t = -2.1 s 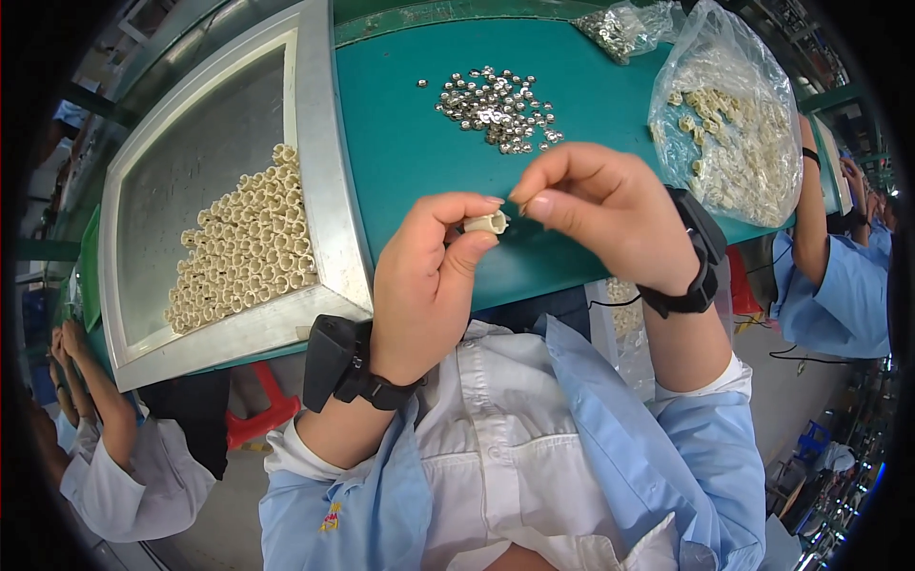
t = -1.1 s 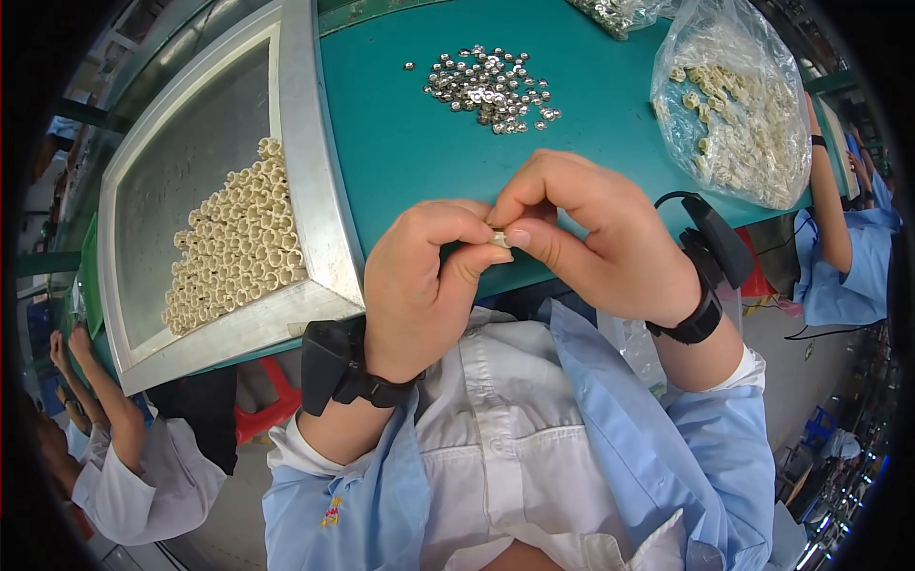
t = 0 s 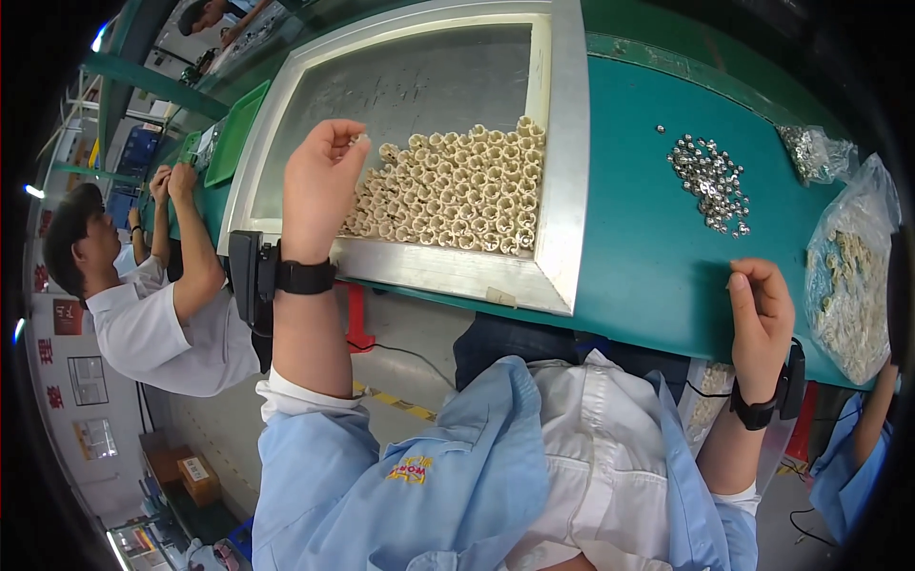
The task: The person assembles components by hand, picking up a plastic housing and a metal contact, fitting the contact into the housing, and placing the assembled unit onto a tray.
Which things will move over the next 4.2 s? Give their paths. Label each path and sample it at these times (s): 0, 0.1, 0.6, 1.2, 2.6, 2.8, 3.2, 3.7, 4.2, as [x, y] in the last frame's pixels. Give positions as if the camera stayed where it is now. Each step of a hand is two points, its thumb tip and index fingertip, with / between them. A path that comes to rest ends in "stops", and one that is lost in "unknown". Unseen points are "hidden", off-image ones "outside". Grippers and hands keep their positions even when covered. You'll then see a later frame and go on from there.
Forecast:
left hand: [367, 142]/[364, 127] [361, 147]/[359, 136] [356, 149]/[359, 133] [695, 303]/[710, 290] [693, 306]/[692, 277] stops
right hand: [735, 278]/[732, 269] [735, 276]/[732, 268] [732, 276]/[729, 267] [839, 267]/[847, 257] [747, 207]/[750, 209] [757, 204]/[754, 201] [755, 207]/[750, 202] [762, 209]/[754, 195] [759, 207]/[755, 192]

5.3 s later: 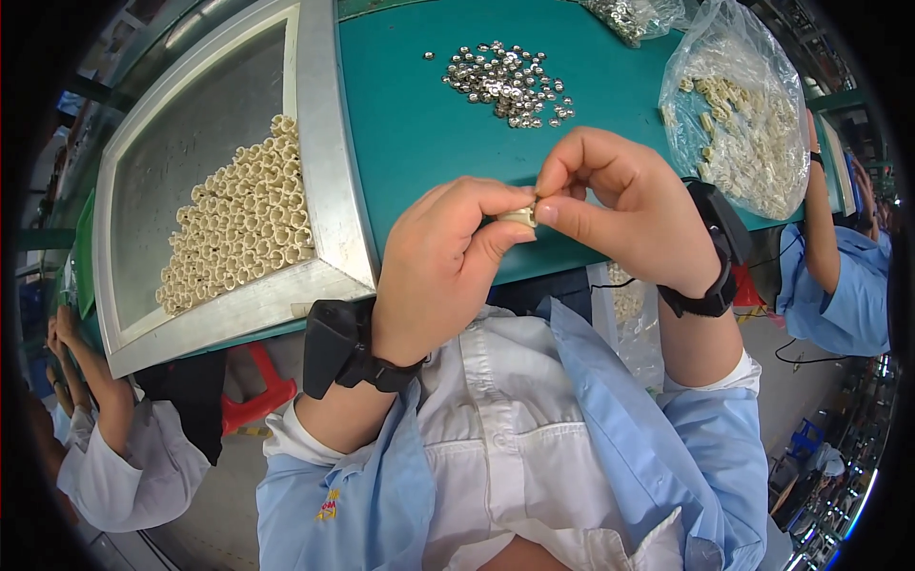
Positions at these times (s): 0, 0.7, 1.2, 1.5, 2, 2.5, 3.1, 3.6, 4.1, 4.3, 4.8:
cream plastic housing: [518, 216] [502, 226] [163, 216] [158, 242] hidden hidden hidden hidden hidden hidden hidden
cream plastic housing: hidden hidden hidden hidden hidden hidden hidden [602, 142] [517, 208] [512, 206] [509, 212]
left hand: [526, 225]/[519, 201] [506, 239]/[499, 199] [168, 223]/[151, 197] [163, 242]/[158, 233] [149, 246]/[151, 232] [511, 228]/[520, 204] [517, 213]/[518, 202] [519, 219]/[514, 195] [523, 230]/[510, 192] [515, 221]/[503, 196] [514, 227]/[501, 200]
right hand: [541, 212]/[547, 194] [568, 152]/[575, 153] [582, 162]/[585, 164] [580, 155]/[586, 162] [586, 160]/[588, 161] [708, 107]/[710, 97] [700, 99]/[710, 88] [615, 145]/[611, 120] [549, 193]/[543, 179] [593, 100]/[592, 91] [565, 120]/[560, 108]

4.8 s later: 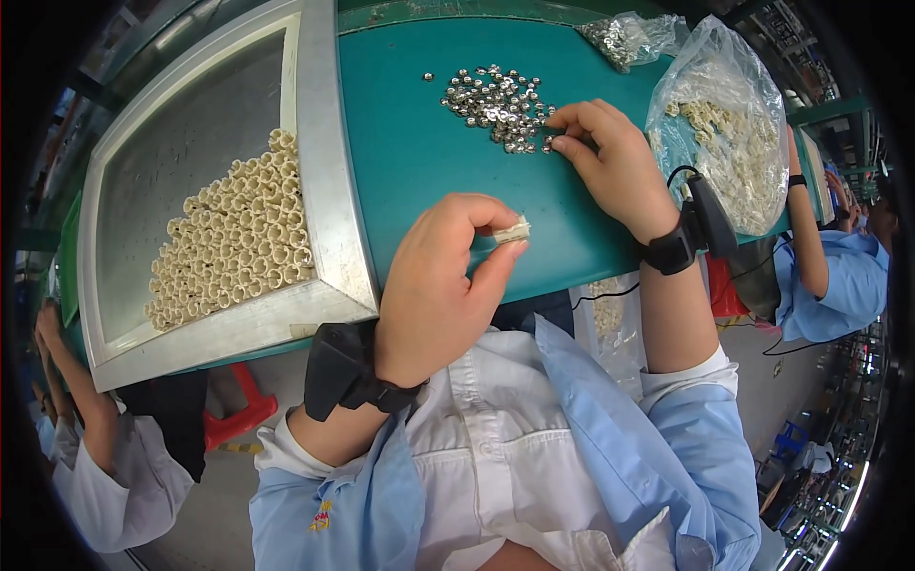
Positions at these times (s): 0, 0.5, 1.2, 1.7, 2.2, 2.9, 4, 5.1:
cream plastic housing: [512, 231] [519, 227] [516, 222] [511, 224] [535, 249] [513, 232] [533, 257] [512, 249]
small round metal contact: [548, 141] [552, 136] [600, 130] [526, 208] [527, 214] [529, 224] hidden hidden
left hand: [516, 246]/[504, 219] [523, 243]/[511, 215] [518, 238]/[508, 209] [515, 236]/[503, 211] [529, 262]/[522, 244] [513, 246]/[501, 220] [529, 273]/[528, 251] [502, 262]/[501, 240]
right hand: [562, 139]/[557, 127] [568, 134]/[561, 123] [610, 132]/[593, 124] [542, 217]/[534, 202] [544, 250]/[545, 234] [550, 225]/[555, 218] [548, 258]/[554, 245] [519, 239]/[527, 235]

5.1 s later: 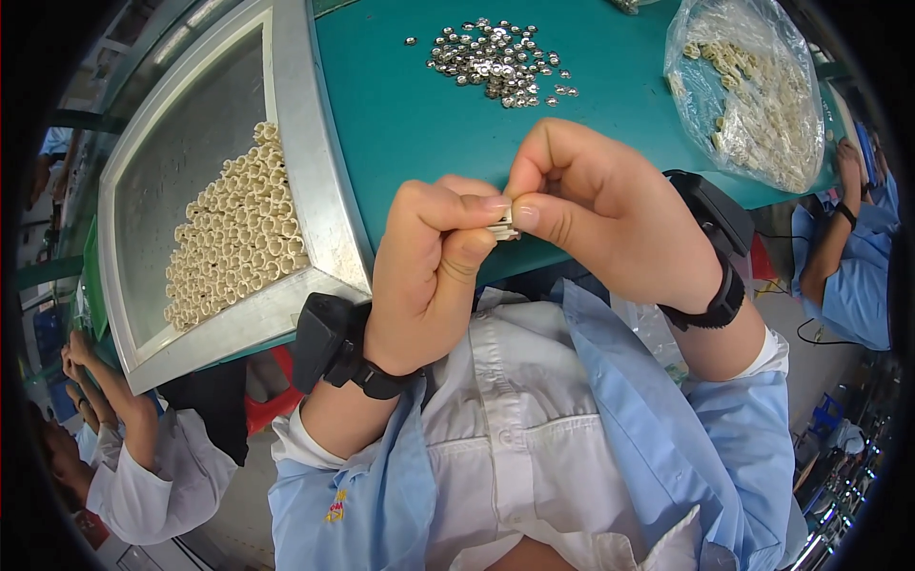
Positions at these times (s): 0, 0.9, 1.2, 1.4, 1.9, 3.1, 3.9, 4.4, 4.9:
cream plastic housing: [502, 223] [495, 225] [503, 231] [499, 225] [497, 230] [483, 251] [143, 281] hidden hidden
left hand: [491, 237]/[489, 213] [497, 248]/[471, 206] [502, 254]/[480, 217] [499, 252]/[476, 214] [496, 260]/[474, 219] [492, 250]/[503, 218] [149, 281]/[140, 266] [169, 282]/[171, 274] [159, 292]/[164, 283]
right hand: [511, 210]/[520, 204] [526, 220]/[537, 213] [520, 225]/[529, 218] [523, 220]/[530, 213] [521, 230]/[526, 224] [597, 133]/[595, 129] [620, 130]/[610, 131] [617, 128]/[609, 128] [613, 131]/[608, 132]

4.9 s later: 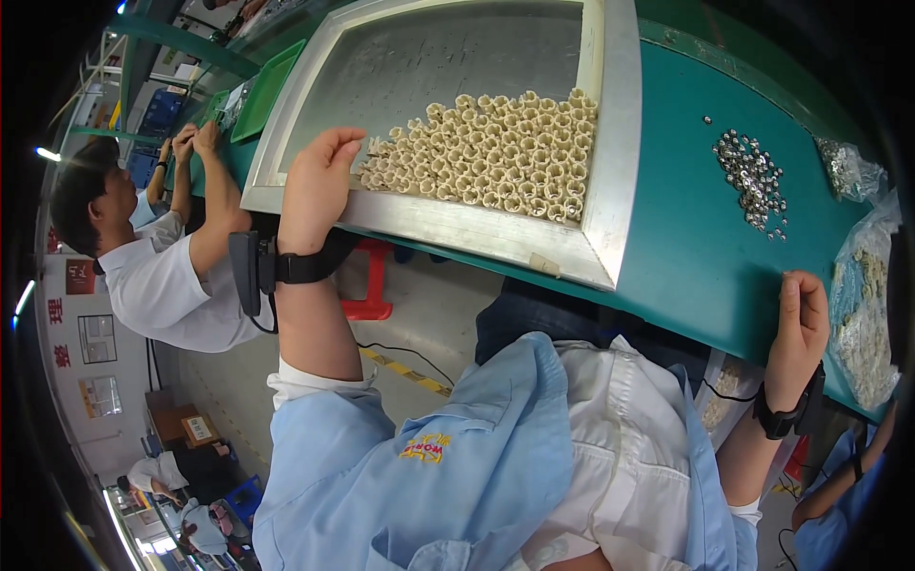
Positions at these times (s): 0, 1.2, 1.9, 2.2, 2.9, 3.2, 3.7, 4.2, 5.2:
cream plastic housing: hidden hidden hidden hidden hidden [763, 269] [724, 268] stops
left hand: [355, 140]/[360, 137] [356, 147]/[358, 147] [354, 145]/[351, 118] [711, 338]/[732, 330] [723, 294]/[730, 280] [723, 300]/[734, 269] [722, 285]/[732, 257] stops
right hand: [789, 282]/[784, 280] [790, 284]/[785, 282] [791, 284]/[786, 278] [834, 297]/[835, 287] [852, 249]/[859, 255] [782, 270]/[777, 261] [772, 252]/[772, 240] [766, 240]/[773, 235] [788, 237]/[790, 227]

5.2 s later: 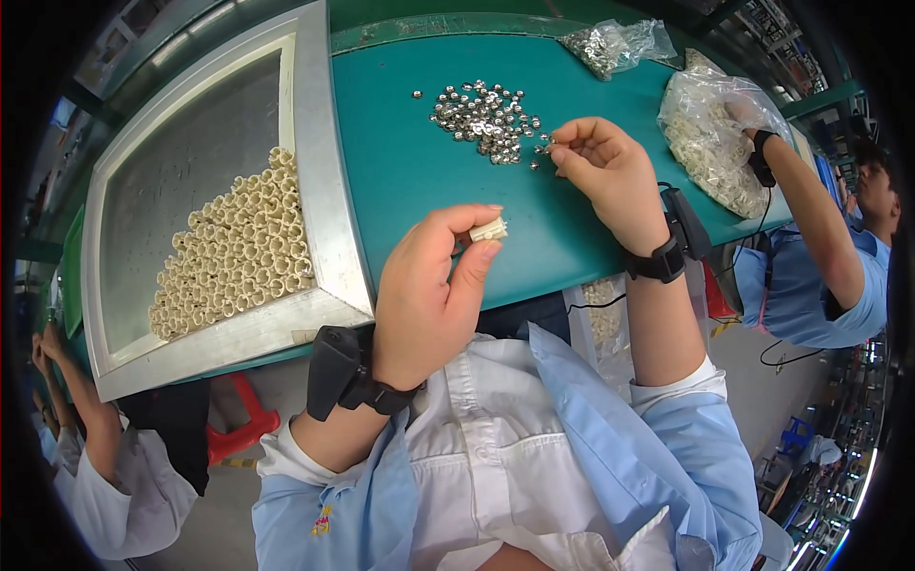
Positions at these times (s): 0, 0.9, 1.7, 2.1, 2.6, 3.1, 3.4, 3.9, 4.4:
cream plastic housing: [488, 231] [486, 234] [486, 231] [468, 234] [460, 227] [477, 229] [476, 233] [476, 242] [464, 244]
small round metal contact: [550, 144] [566, 140] [577, 130] hidden hidden hidden [499, 218] [488, 228] [476, 245]
left hand: [493, 245]/[490, 215] [489, 247]/[486, 218] [484, 245]/[482, 216] [468, 247]/[469, 219] [456, 234]/[460, 210] [463, 229]/[469, 206] [463, 229]/[474, 210] [465, 231]/[477, 220] [459, 247]/[466, 225]
right hand: [557, 149]/[555, 138] [571, 141]/[560, 121] [577, 132]/[571, 126] [567, 133]/[562, 125] [573, 132]/[565, 125] [538, 210]/[530, 195] [509, 219]/[502, 181] [497, 236]/[491, 212] [488, 242]/[488, 223]

